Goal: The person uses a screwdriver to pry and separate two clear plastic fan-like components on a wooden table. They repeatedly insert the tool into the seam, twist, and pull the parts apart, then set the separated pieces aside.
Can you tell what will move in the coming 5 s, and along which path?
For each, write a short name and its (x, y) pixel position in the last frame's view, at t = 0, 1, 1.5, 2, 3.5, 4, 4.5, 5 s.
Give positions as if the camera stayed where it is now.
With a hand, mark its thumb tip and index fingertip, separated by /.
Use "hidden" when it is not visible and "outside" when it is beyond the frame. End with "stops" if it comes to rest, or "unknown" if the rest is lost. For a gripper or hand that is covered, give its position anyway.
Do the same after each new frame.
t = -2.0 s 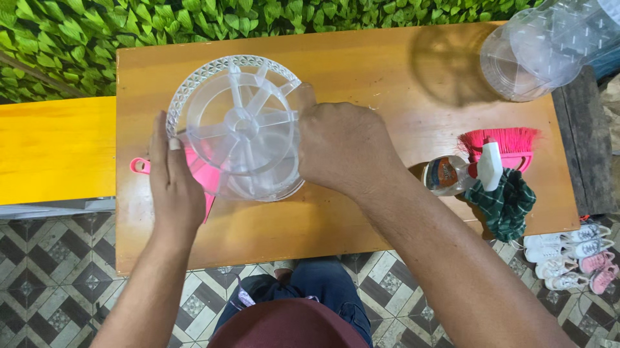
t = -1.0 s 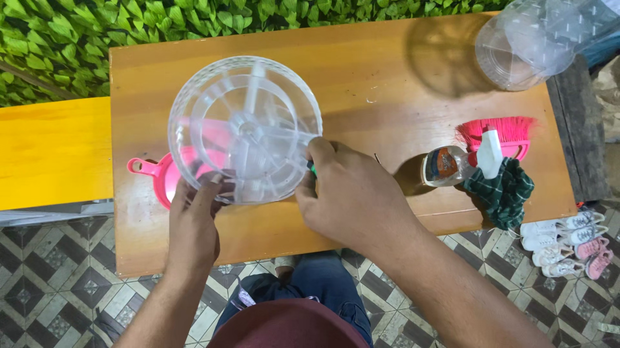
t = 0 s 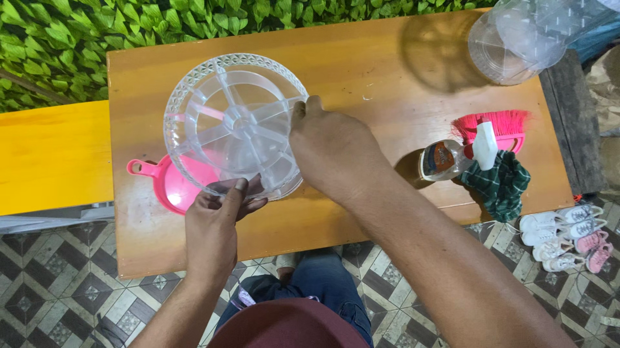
short green-handled screwdriver: hidden (359, 158) (367, 165) (376, 174) stops
yellow and black screwdriver: (394, 188) (394, 188) (394, 188) (380, 164) (360, 114) (346, 123) (357, 130) (324, 113)
left hand: (241, 183)/(251, 181) (240, 225)/(253, 232) (250, 260)/(262, 267) (158, 204)/(176, 207) (165, 128)/(164, 129) (274, 127)/(284, 103) (267, 134)/(288, 108) (268, 135)/(293, 107)
right hand: (314, 138)/(313, 108) (353, 166)/(360, 157) (363, 177)/(371, 163) (367, 176)/(376, 164) (345, 122)/(348, 115) (330, 136)/(337, 128) (326, 138)/(336, 132) (323, 156)/(323, 151)

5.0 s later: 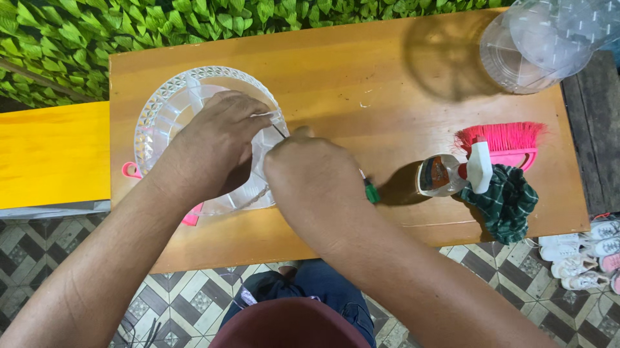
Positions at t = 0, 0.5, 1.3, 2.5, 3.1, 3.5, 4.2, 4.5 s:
yellow and black screwdriver: (282, 134) (276, 133) (273, 134) (272, 138) (274, 141) (279, 145) (287, 153) (270, 138)
right hand: (296, 173)/(297, 167) (289, 184)/(295, 162) (289, 175)/(294, 161) (285, 174)/(292, 147) (292, 177)/(295, 159) (282, 164)/(283, 155) (286, 172)/(283, 133) (291, 168)/(293, 164)

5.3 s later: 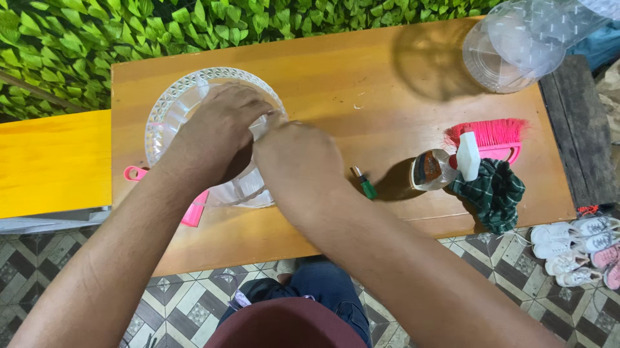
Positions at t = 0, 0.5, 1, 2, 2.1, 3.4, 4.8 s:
left hand: (245, 134)/(270, 109) (237, 131)/(271, 106) (238, 129)/(270, 105) (189, 163)/(194, 116) (196, 178)/(195, 152) (242, 246)/(233, 211) (240, 234)/(237, 202)
right hand: (283, 154)/(286, 132) (282, 146)/(288, 131) (281, 153)/(284, 117) (292, 179)/(274, 136) (283, 194)/(260, 154) (221, 254)/(223, 210) (240, 248)/(245, 225)

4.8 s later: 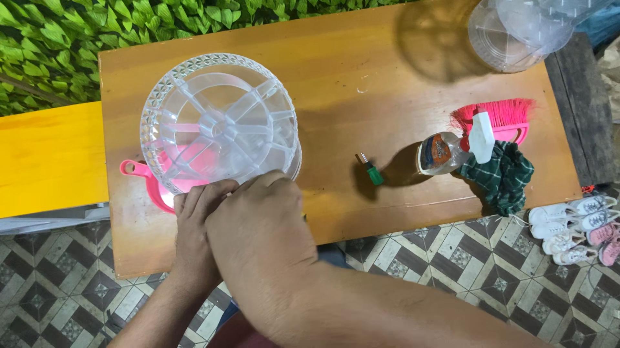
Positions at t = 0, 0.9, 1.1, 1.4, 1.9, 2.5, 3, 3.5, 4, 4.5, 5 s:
clear plastic tiered round rack: (221, 130) (224, 133) (227, 131) (227, 133) (234, 137) (233, 137) (229, 135) (226, 132) (229, 133) (224, 141) (224, 146)
yellow and black screwdriver: hidden hidden hidden hidden (287, 201) (303, 165) (312, 162) (308, 161) (297, 175) (282, 147) (307, 130)
left hand: (252, 226)/(247, 193) (255, 225)/(256, 200) (258, 220)/(257, 175) (262, 225)/(261, 185) (277, 215)/(278, 195) (252, 210)/(257, 194) (254, 211)/(257, 196) (256, 209)/(255, 190) (264, 211)/(258, 189) (247, 220)/(233, 195) (231, 239)/(230, 212)
right hand: (256, 240)/(259, 216) (266, 223)/(268, 214) (258, 220)/(267, 199) (257, 229)/(266, 212) (249, 223)/(243, 194) (251, 202)/(255, 195) (254, 208)/(259, 200) (259, 201)/(261, 196) (264, 210)/(262, 197) (272, 214)/(266, 191) (279, 185)/(277, 173)

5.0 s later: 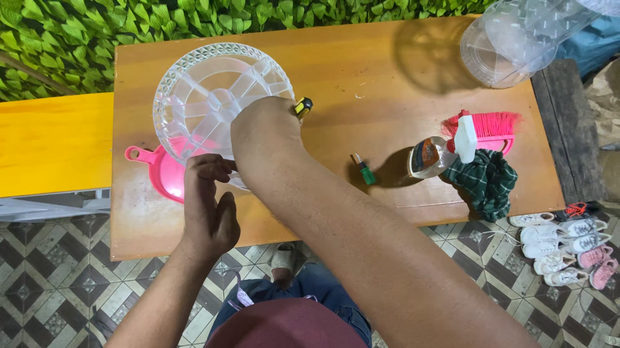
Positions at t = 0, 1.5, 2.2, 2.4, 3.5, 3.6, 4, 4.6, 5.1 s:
yellow and black screwdriver: (302, 107) (314, 115) (279, 114) (315, 97) (328, 105) (329, 105) (322, 110) (298, 124) (315, 109)
left hand: (225, 202)/(226, 173) (253, 183)/(260, 166) (256, 185)/(260, 163) (256, 176)/(261, 165) (266, 174)/(264, 177) (265, 173)/(262, 175) (264, 175)/(262, 175) (261, 180)/(266, 166) (259, 172)/(256, 176)
right hand: (274, 157)/(272, 146) (267, 146)/(266, 140) (259, 147)/(261, 138) (267, 144)/(269, 137) (274, 143)/(275, 137) (276, 145)/(277, 139) (272, 146)/(275, 144) (270, 151)/(271, 150) (267, 145)/(270, 142)

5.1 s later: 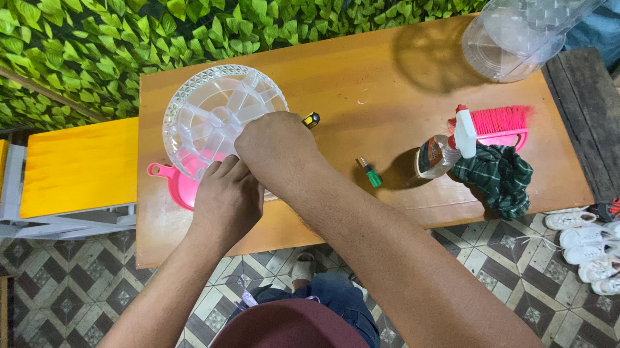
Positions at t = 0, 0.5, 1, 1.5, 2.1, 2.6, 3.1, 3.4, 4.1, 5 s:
yellow and black screwdriver: (309, 121) (307, 128) (292, 140) (300, 123) (302, 108) (326, 116) (352, 134) (338, 128) (324, 150) (319, 184)
left hand: (258, 183)/(256, 187) (257, 186)/(256, 184) (255, 191)/(260, 182) (255, 195)/(258, 180) (246, 200)/(255, 170) (238, 181)/(238, 161) (241, 192)/(236, 168) (244, 184)/(246, 171) (254, 186)/(253, 186) (266, 186)/(263, 183)
right hand: (265, 157)/(268, 154) (266, 161)/(267, 162) (272, 168)/(272, 167) (276, 170)/(276, 155) (279, 155)/(277, 143) (272, 151)/(271, 145) (287, 152)/(290, 150) (281, 146)/(280, 142) (271, 163)/(270, 163) (278, 170)/(282, 162)

